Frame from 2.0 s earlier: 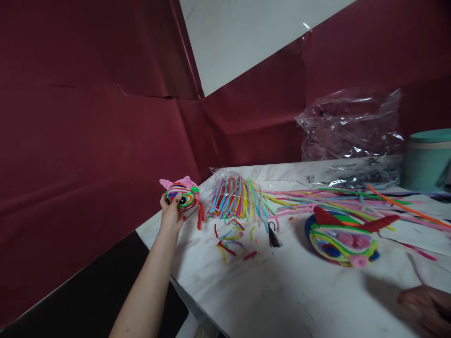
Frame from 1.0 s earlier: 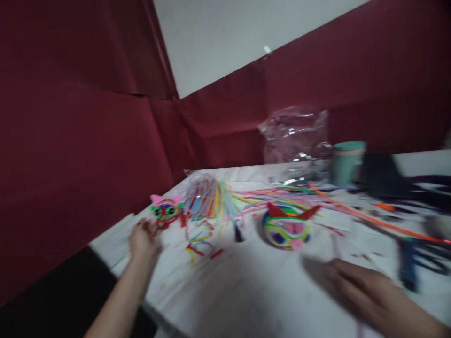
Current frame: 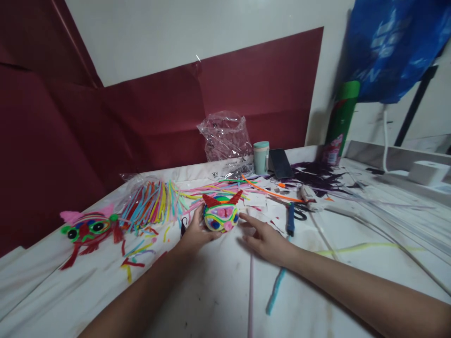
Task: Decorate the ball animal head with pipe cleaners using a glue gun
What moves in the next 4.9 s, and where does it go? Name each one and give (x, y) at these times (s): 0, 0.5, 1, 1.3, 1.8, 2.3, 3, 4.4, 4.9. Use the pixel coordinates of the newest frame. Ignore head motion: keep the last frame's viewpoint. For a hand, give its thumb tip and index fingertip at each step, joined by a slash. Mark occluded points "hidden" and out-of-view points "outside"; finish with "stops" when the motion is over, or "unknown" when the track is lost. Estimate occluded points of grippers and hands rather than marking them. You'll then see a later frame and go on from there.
red-eared pipe cleaner ball animal head: (221, 213) (218, 216) (218, 214) (219, 213) (222, 214) (222, 215) (231, 215) stops
left hand: (221, 232)/(206, 203) (218, 228)/(209, 206) (216, 223)/(211, 207) (214, 220)/(207, 205) (219, 231)/(209, 204) (205, 224)/(205, 221) (264, 298)/(253, 299) (249, 261)/(249, 262) (246, 257)/(249, 261)
right hand: (247, 238)/(240, 215) (247, 239)/(235, 218) (247, 239)/(234, 221) (249, 236)/(236, 220) (248, 229)/(238, 218) (250, 221)/(243, 213) (279, 210)/(273, 216) unknown

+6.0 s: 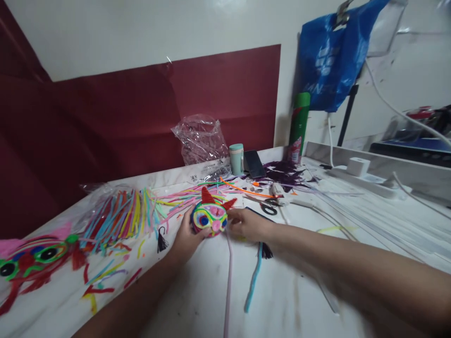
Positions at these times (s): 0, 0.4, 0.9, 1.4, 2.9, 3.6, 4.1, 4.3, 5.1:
red-eared pipe cleaner ball animal head: (209, 217) (196, 218) (196, 218) (199, 219) (200, 221) (204, 223) stops
left hand: (209, 226)/(195, 205) (195, 218)/(189, 207) (193, 217)/(188, 206) (193, 220)/(189, 208) (188, 217)/(188, 211) (205, 233)/(193, 212) (203, 230)/(192, 211) (204, 230)/(189, 210) (208, 239)/(191, 213)
right hand: (232, 227)/(222, 221) (213, 219)/(205, 208) (215, 220)/(209, 208) (217, 219)/(211, 209) (218, 217)/(215, 212) (219, 226)/(208, 213) (218, 225)/(208, 211) (218, 226)/(208, 212) (221, 227)/(208, 211)

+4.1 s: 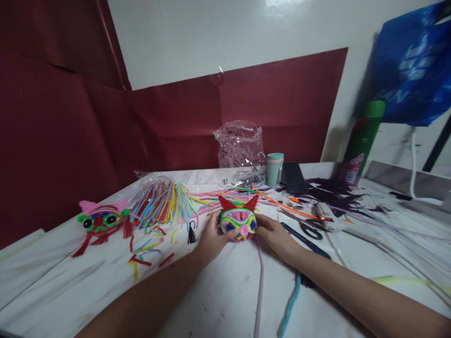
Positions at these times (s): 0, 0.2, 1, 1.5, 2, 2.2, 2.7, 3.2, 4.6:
left hand: (236, 231)/(226, 210) (237, 231)/(223, 208) (240, 241)/(225, 211) (240, 239)/(226, 211) (240, 239)/(226, 210) (239, 239)/(225, 211) (238, 237)/(225, 210) (236, 235)/(225, 209) (231, 224)/(228, 210)

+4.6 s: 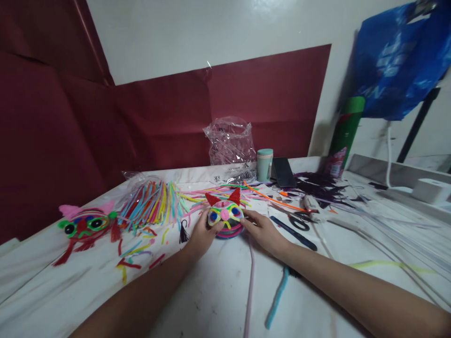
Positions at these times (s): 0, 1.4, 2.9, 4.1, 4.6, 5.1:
left hand: (222, 221)/(219, 207) (227, 229)/(212, 206) (222, 222)/(211, 204) (225, 226)/(213, 206) (230, 234)/(210, 204) (230, 236)/(217, 209)
right hand: (240, 220)/(237, 211) (236, 225)/(236, 214) (251, 219)/(248, 221) (236, 226)/(238, 210) (235, 233)/(239, 211) (234, 235)/(239, 208)

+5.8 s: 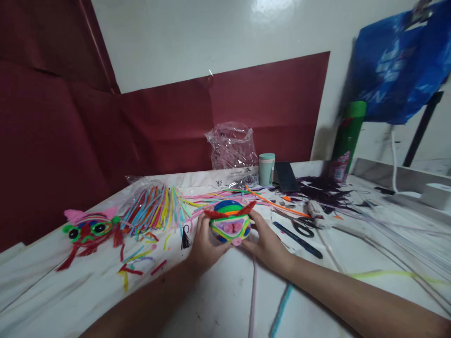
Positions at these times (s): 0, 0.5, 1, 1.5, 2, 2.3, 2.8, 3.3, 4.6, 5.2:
left hand: (234, 241)/(215, 209) (234, 243)/(214, 209) (233, 241)/(220, 214) (221, 225)/(219, 212) (231, 239)/(225, 218) (231, 238)/(220, 214) (196, 205)/(198, 210) (191, 204)/(193, 206) (192, 207)/(195, 207) (198, 206)/(201, 205)
right hand: (238, 239)/(242, 211) (241, 239)/(241, 210) (240, 236)/(242, 209) (246, 227)/(242, 212) (236, 241)/(238, 213) (239, 232)/(241, 214) (242, 230)/(243, 212) (241, 231)/(243, 211) (242, 234)/(243, 215) (243, 230)/(244, 210)

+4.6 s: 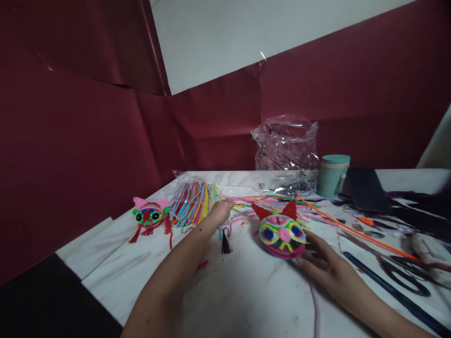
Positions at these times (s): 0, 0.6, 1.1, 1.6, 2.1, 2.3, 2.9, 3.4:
red-eared pipe cleaner ball animal head: (282, 236) (281, 232) (281, 231) (275, 227) (278, 231) stops
left hand: (233, 207)/(235, 207) (241, 210)/(243, 208) (276, 250)/(267, 219) (270, 240)/(257, 212) (269, 249)/(257, 215) (258, 245)/(256, 220) (172, 208)/(176, 207) (175, 219)/(180, 217)

